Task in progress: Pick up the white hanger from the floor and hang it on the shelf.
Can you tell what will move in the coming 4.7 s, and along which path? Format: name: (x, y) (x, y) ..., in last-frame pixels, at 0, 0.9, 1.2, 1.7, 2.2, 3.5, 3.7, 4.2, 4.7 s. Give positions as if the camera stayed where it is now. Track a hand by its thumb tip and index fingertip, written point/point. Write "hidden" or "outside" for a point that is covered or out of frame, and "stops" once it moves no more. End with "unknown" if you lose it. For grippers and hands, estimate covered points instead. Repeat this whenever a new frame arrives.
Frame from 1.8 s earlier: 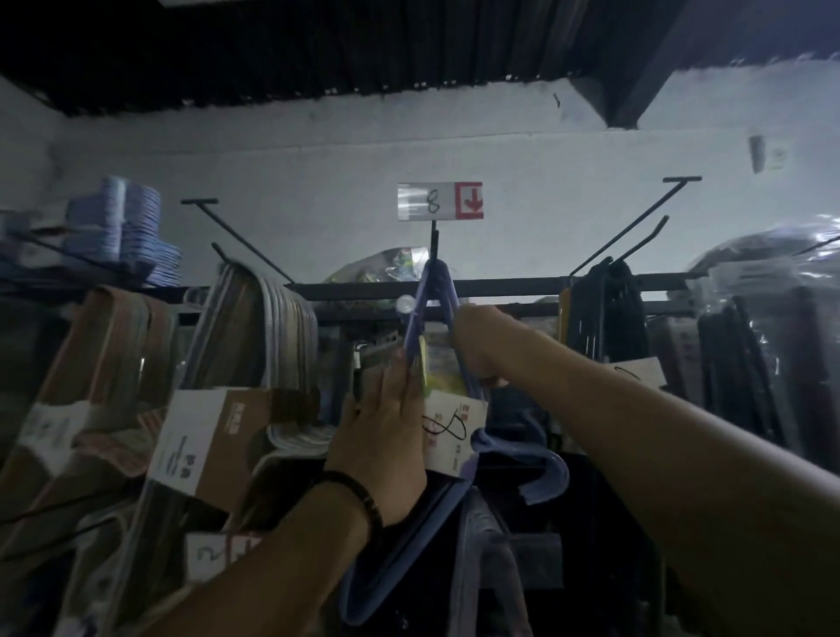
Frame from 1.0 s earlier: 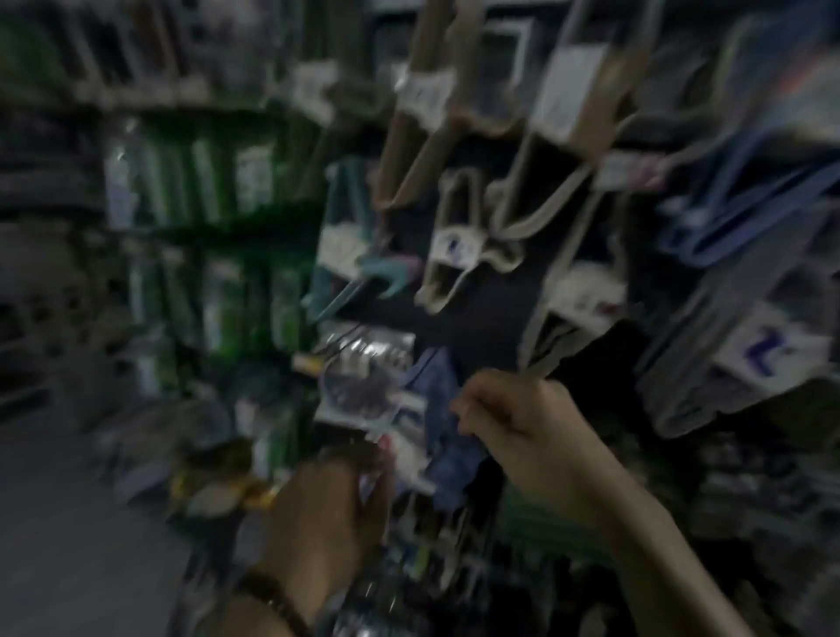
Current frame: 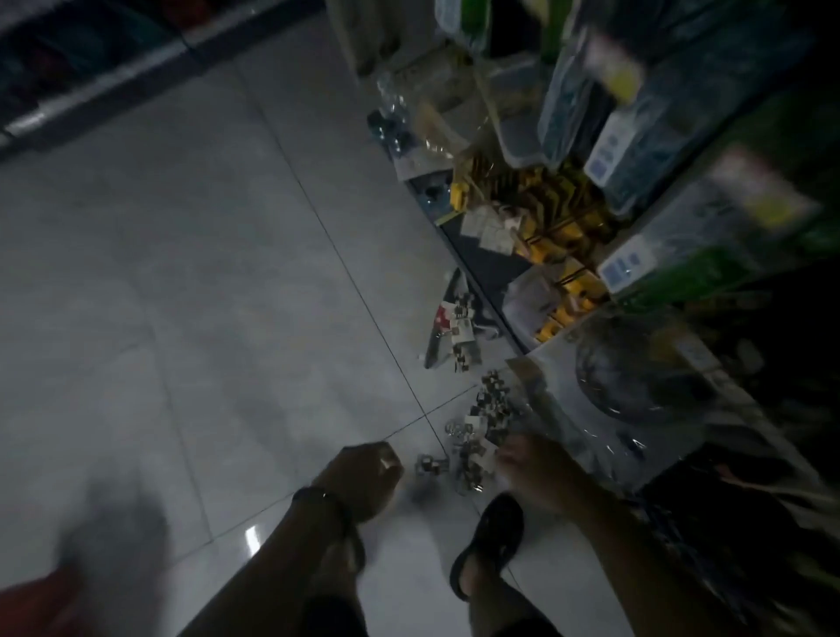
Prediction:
white hanger pack with red label: (445, 319) (445, 319) (443, 324) (404, 332) (424, 282) hidden hidden hidden hidden
metal clip hanger pack: (461, 328) (463, 335) (460, 335) (466, 364) hidden hidden hidden hidden hidden
left hand: (399, 466)/(395, 469) (438, 345)/(429, 343) (433, 349)/(429, 352) (387, 353)/(389, 361) (403, 319)/(412, 328) unknown
right hand: (496, 459)/(502, 466) (450, 352)/(461, 351) (447, 359)/(451, 363) (455, 381)/(461, 389) (471, 307)/(481, 308) unknown

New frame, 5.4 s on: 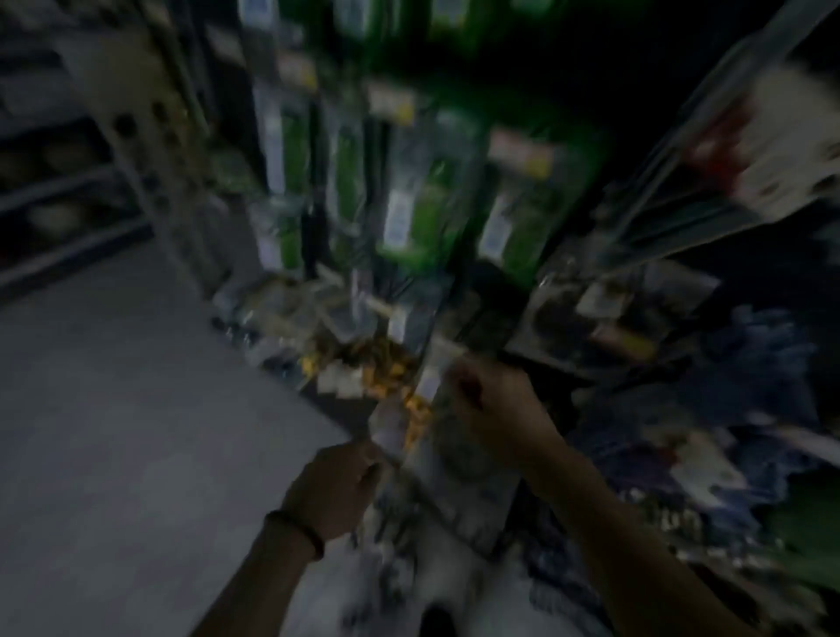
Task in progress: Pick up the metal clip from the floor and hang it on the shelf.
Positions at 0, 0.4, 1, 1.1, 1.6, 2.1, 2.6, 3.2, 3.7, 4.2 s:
metal clip hanger pack: hidden hidden (400, 575) (400, 576) (406, 575) (410, 580) (396, 575) (382, 527) (380, 501) (417, 477)
metal clip hanger pack: hidden hidden (380, 564) (380, 564) (386, 569) (386, 567) (368, 563) (342, 498) (335, 492) (373, 451)
left hand: (386, 464)/(381, 472) (300, 619)/(301, 627) (374, 602)/(368, 595) (384, 598)/(383, 595) (382, 581)/(369, 583) (379, 576)/(371, 576) (363, 570)/(349, 583) (337, 503)/(328, 513) (337, 438)/(318, 461) (371, 378)/(342, 431)
right hand: (455, 389)/(450, 387) (366, 545)/(370, 549) (387, 584)/(408, 585) (390, 577)/(409, 583) (407, 578)/(406, 588) (412, 581)/(408, 596) (395, 583)/(394, 591) (380, 552)/(377, 504) (386, 521)/(390, 479) (426, 506)/(429, 477)

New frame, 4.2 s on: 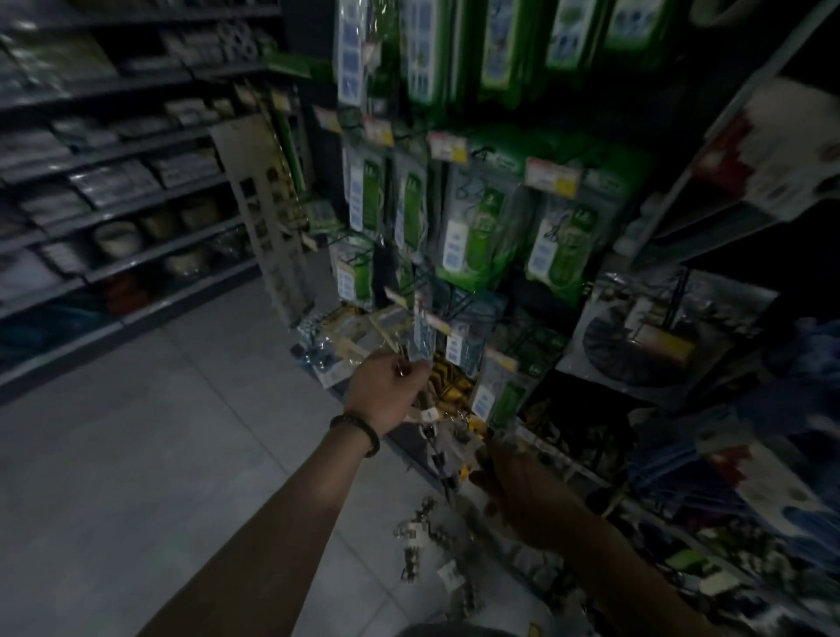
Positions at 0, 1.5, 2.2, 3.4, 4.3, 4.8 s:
metal clip hanger pack: (466, 449) (571, 422) (658, 469) (668, 365) (691, 316) (696, 305)
metal clip hanger pack: (428, 423) (417, 375) (493, 374) (578, 315) (608, 320) (608, 324)
left hand: (427, 358)/(404, 397) (439, 380)/(409, 381) (554, 334)/(565, 332) (674, 292)/(666, 289) (672, 293)/(663, 293) (655, 302)/(635, 300)
right hand: (472, 471)/(477, 452) (590, 455)/(579, 423) (665, 480)/(697, 449) (685, 383)/(682, 362) (693, 313)/(689, 307) (708, 348)/(691, 349)

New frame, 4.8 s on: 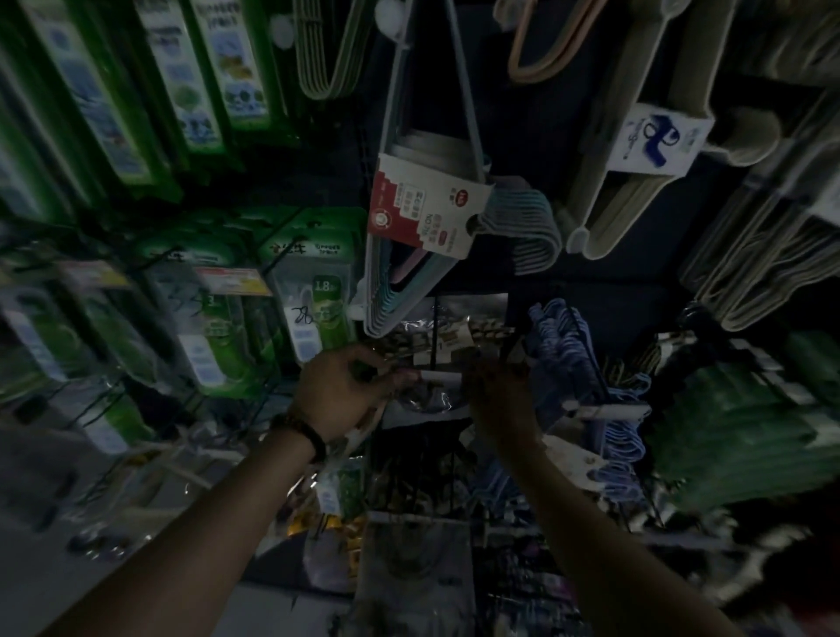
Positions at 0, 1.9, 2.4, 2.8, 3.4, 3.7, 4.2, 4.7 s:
metal clip hanger pack: (352, 433) (436, 489) (428, 424) (443, 385) (443, 349) (436, 352) hidden hidden
left hand: (403, 368)/(386, 371) (411, 414)/(416, 377) (417, 360)/(418, 361) (415, 353)/(418, 351) (421, 372)/(421, 369) (408, 415)/(398, 375) outside outside
right hand: (473, 376)/(465, 378) (477, 473)/(467, 456) (454, 415)/(445, 402) (463, 384)/(462, 376) (460, 355)/(464, 353) (453, 414)/(455, 393) outside outside

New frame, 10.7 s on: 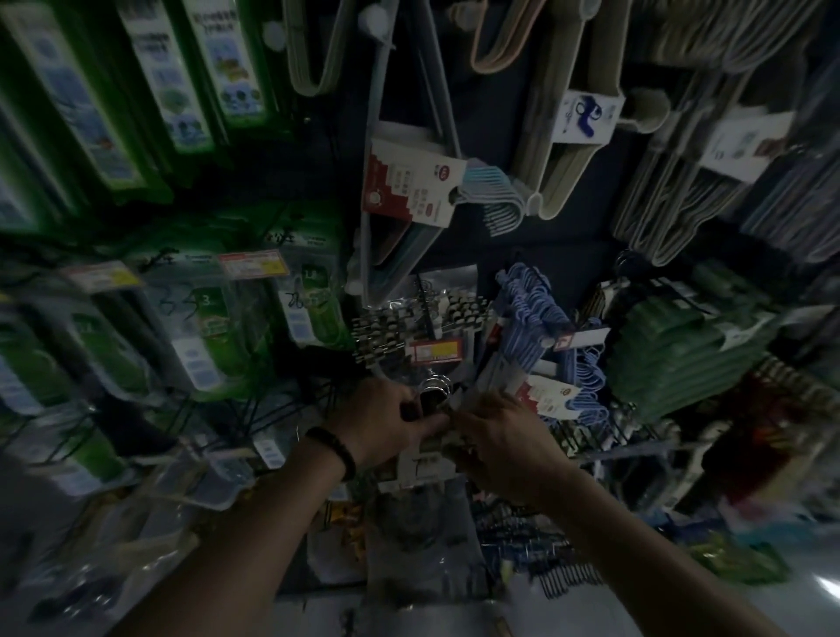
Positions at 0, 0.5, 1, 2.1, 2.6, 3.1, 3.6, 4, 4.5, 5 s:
metal clip hanger pack: (427, 457) (465, 441) (457, 429) (434, 355) (428, 328) hidden hidden hidden hidden hidden
left hand: (447, 418)/(417, 427) (421, 350)/(425, 351) (431, 356)/(426, 341) (426, 309)/(418, 315) (425, 343)/(419, 334) (371, 631)/outside outside outside outside outside
right hand: (449, 453)/(447, 424) (482, 424)/(475, 409) (478, 427)/(466, 410) (472, 375)/(457, 346) (464, 352)/(460, 329) (429, 560)/(430, 554) outside outside outside outside

